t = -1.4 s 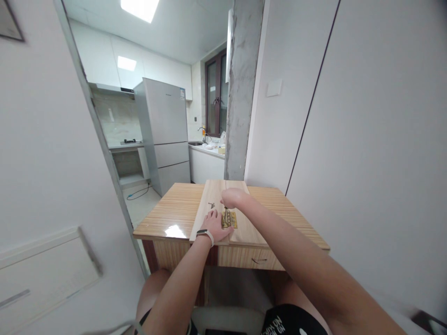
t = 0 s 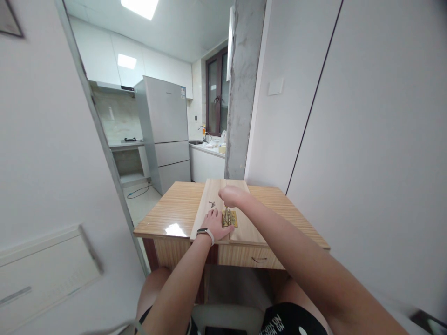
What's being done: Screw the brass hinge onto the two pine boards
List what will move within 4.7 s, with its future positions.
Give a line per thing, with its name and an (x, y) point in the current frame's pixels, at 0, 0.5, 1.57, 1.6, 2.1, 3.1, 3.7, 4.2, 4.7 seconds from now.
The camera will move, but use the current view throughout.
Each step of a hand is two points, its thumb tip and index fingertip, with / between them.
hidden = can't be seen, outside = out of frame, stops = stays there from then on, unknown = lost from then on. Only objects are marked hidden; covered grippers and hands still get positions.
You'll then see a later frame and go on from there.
right hand: (228, 205)/(225, 202) (219, 204)/(223, 200) (221, 204)/(224, 200) (222, 204)/(224, 200) (220, 210)/(225, 202) (218, 206)/(224, 201) (223, 206)/(223, 202) (215, 202)/(223, 198) (228, 206)/(224, 204)

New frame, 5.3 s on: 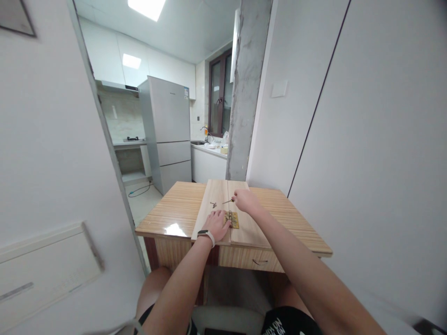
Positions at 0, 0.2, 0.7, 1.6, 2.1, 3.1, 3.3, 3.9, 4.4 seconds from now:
small screwdriver: (230, 200) (238, 204) (242, 212) stops
left hand: (230, 220)/(228, 215) (226, 221)/(230, 218) (225, 219)/(228, 220) (230, 216)/(227, 218) (227, 218)/(230, 219) (215, 208)/(216, 209) (213, 210)/(215, 211) (214, 213)/(216, 210) (235, 229)/(224, 219)
right hand: (233, 197)/(237, 199) (241, 203)/(243, 206) (246, 214)/(247, 215) stops

